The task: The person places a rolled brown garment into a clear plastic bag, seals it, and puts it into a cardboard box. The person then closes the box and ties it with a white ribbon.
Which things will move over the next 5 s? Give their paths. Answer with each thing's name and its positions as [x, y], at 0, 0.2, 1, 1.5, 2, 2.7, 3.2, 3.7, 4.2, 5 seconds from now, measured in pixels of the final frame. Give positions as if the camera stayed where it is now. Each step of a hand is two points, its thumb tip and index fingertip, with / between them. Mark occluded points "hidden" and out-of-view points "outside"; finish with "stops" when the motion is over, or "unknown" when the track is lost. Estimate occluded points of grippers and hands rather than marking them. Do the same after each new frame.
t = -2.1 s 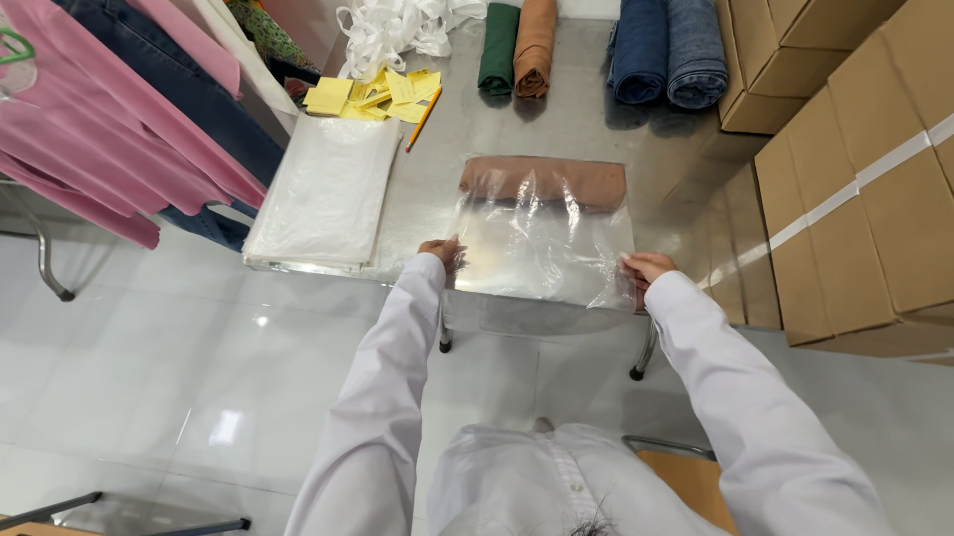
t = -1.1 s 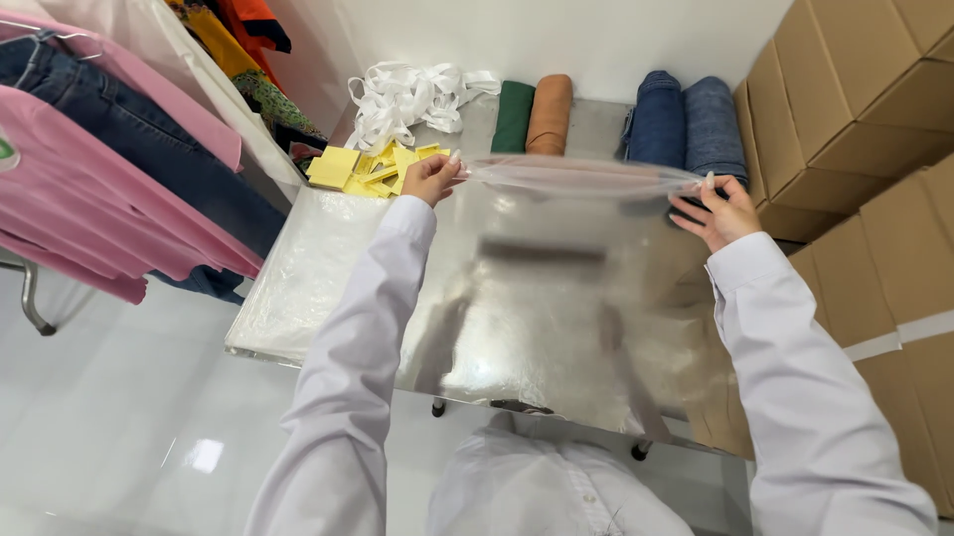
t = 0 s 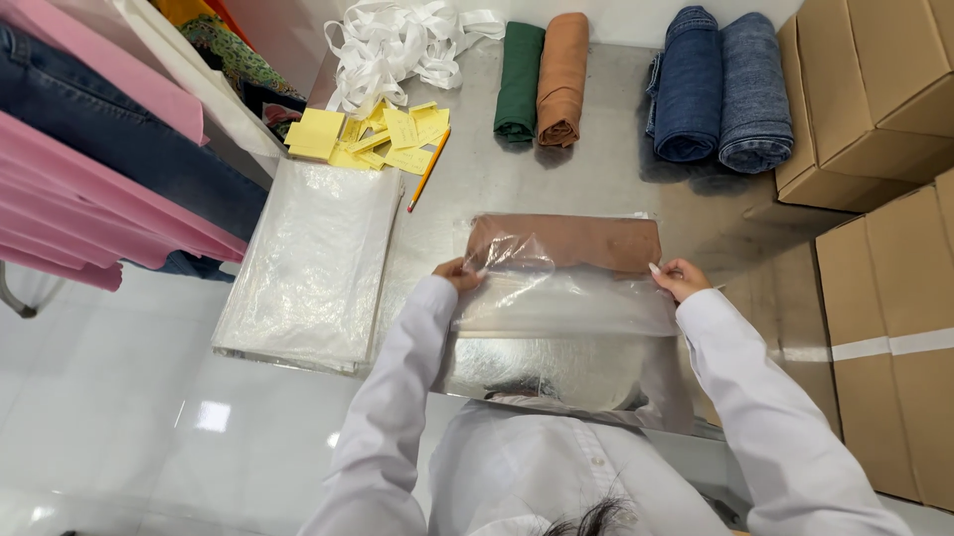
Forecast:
clear plastic bag with rolled brown garment: [563, 268] [559, 283] [564, 244] [560, 247] [557, 243] [559, 252] [563, 249] [566, 188] [537, 174] [537, 174]
flat cardboard box with hinged lid: [939, 21] [939, 21] [939, 21] [939, 21] [939, 21] [939, 21] [939, 21] [939, 21] [939, 21] outside
left hand: [486, 282]/[477, 277] [482, 308]/[470, 305] [564, 260]/[564, 227] [572, 273]/[565, 235] [550, 282]/[553, 250] [452, 271]/[469, 264] [489, 244]/[477, 232] [496, 191]/[478, 151] outside outside
right hand: [650, 268]/[660, 268] [642, 281]/[652, 280] [564, 265]/[574, 219] [562, 272]/[574, 224] [572, 281]/[580, 233] [659, 276]/[663, 250] [636, 236]/[654, 220] [657, 196]/[672, 171] outside outside

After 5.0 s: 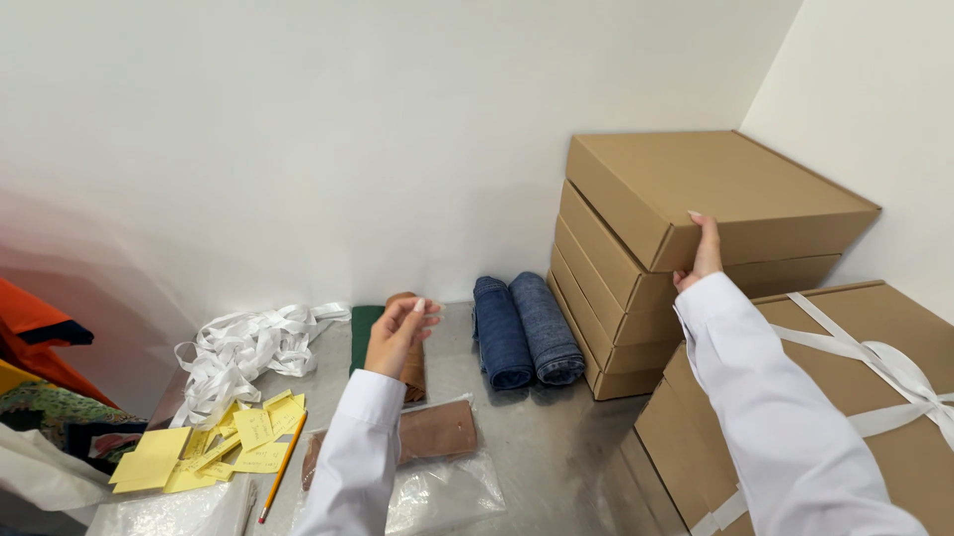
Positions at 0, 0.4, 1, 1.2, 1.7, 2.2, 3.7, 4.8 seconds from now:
flat cardboard box with hinged lid: [713, 186] [694, 165] [555, 285] [525, 364] [534, 527] outside [606, 524] [596, 492]
left hand: [420, 304]/[427, 301] [466, 327]/[464, 316] [473, 429]/[458, 399] [418, 480]/[411, 447] outside outside [445, 395]/[426, 400] [428, 441]/[420, 441]
right hand: [688, 203]/[688, 243] [645, 291]/[647, 288] [593, 430]/[599, 403] [671, 454]/[646, 447] outside outside [827, 470]/[811, 457] [732, 452]/[730, 446]

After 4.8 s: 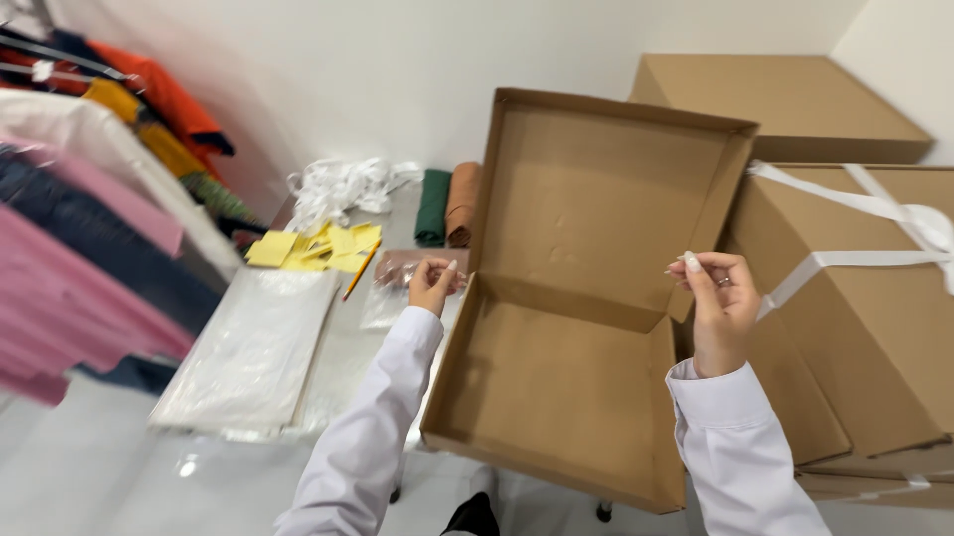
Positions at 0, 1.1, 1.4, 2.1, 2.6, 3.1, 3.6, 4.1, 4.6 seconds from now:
clear plastic bag with rolled brown garment: [395, 284] [434, 285] [426, 275] [376, 257] [305, 318] [549, 404] [583, 359] [551, 325] [551, 325]
flat cardboard box with hinged lid: [574, 335] [574, 335] [574, 335] [574, 335] [574, 335] [574, 335] [574, 335] [566, 317] [552, 312]
left hand: [455, 264]/[449, 266] [398, 267]/[380, 284] [412, 259]/[389, 275] [376, 250]/[352, 247] [265, 314]/[269, 313] [494, 357]/[478, 343] [526, 328]/[508, 313] [487, 280]/[461, 285] [458, 277]/[450, 288]
right hand: [691, 262]/[693, 260] [453, 282]/[455, 277] [453, 292]/[456, 289] [475, 298]/[486, 292] [446, 252]/[414, 270] [624, 374]/[637, 375] [621, 356]/[647, 355] [666, 386]/[674, 369] [649, 344]/[647, 329]

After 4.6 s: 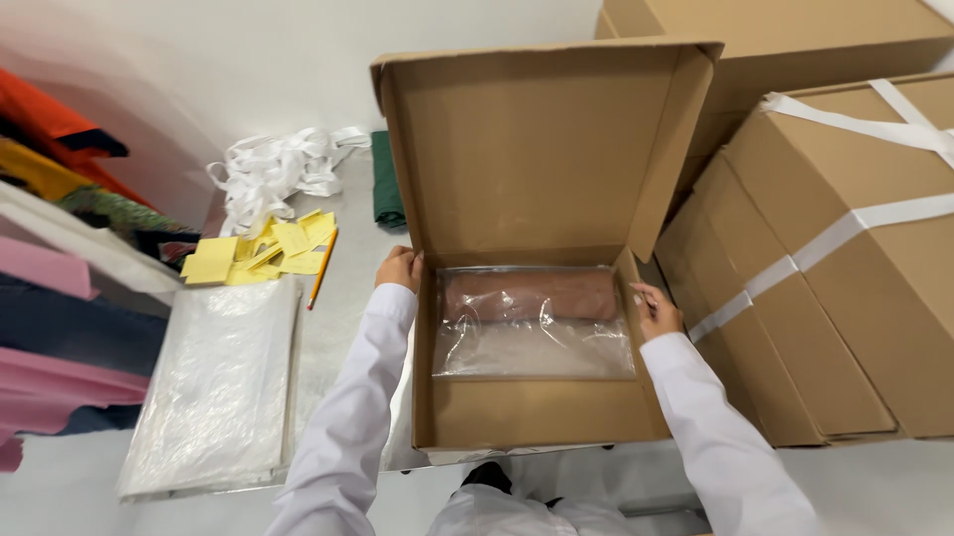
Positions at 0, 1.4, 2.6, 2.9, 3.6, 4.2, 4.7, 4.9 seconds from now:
flat cardboard box with hinged lid: [534, 283] [497, 312] [493, 304] [492, 299] [501, 284] [522, 258] stops
left hand: [425, 254]/[417, 267] [396, 421]/[401, 401] [386, 437]/[399, 372] [423, 429]/[397, 368] [423, 397]/[405, 364] [287, 288]/[288, 279] [265, 231]/[270, 227] [291, 213]/[292, 206]
right hand: [638, 297]/[634, 282] [632, 388]/[622, 370] [624, 398]/[607, 354] [636, 396]/[607, 359] [478, 361]/[477, 327] [325, 262]/[326, 255] [327, 195]/[325, 187] [324, 192]/[317, 184]

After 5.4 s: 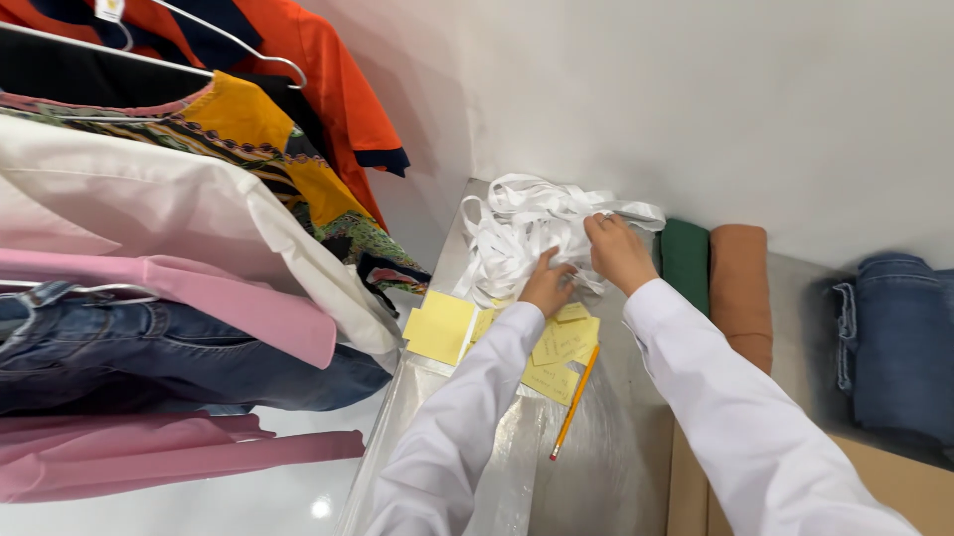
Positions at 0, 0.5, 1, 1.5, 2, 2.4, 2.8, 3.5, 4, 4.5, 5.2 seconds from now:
long white ribbon: [584, 234] [694, 350] [751, 433] outside outside outside outside outside outside outside outside
left hand: [574, 285]/[577, 273] [567, 269]/[563, 243] [694, 427]/[704, 338] [590, 347]/[595, 331] outside outside outside/[645, 526] outside outside outside outside
right hand: [600, 243]/[592, 238] [810, 400]/[816, 399] [840, 500]/[843, 457] outside outside outside outside outside outside outside outside

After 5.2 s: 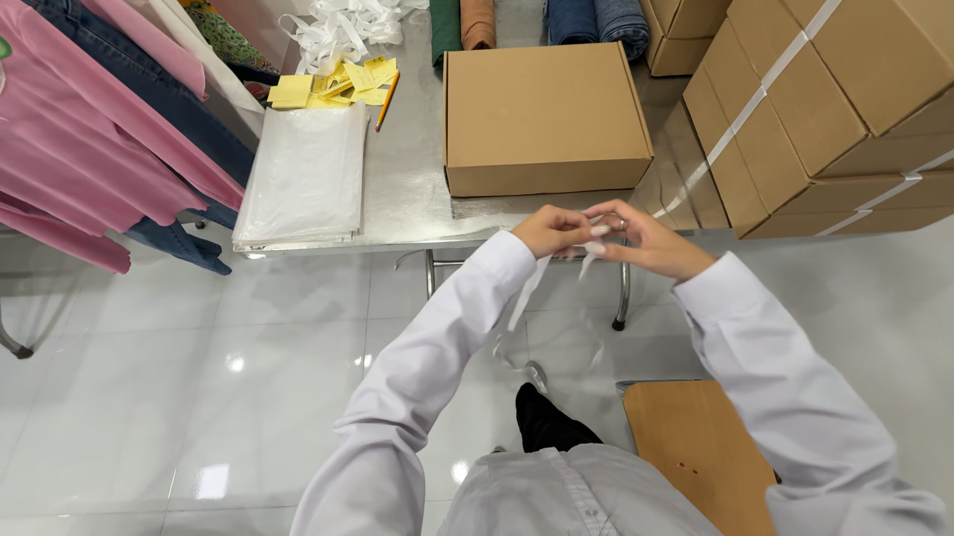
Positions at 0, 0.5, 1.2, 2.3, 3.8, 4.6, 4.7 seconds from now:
long white ribbon: [584, 246] [584, 240] [581, 231] [557, 184] [545, 129] [548, 160] [548, 157]
left hand: [597, 233]/[596, 240] [533, 225]/[532, 234] [571, 219]/[566, 230] [451, 171]/[437, 184] [449, 130]/[446, 139] [447, 162]/[446, 167] [446, 159]/[445, 163]
right hand: [597, 250]/[584, 213] [646, 250]/[651, 257] [596, 223]/[595, 237] [665, 182]/[676, 193] [639, 117]/[643, 128] [646, 173]/[649, 174] [646, 174]/[647, 175]

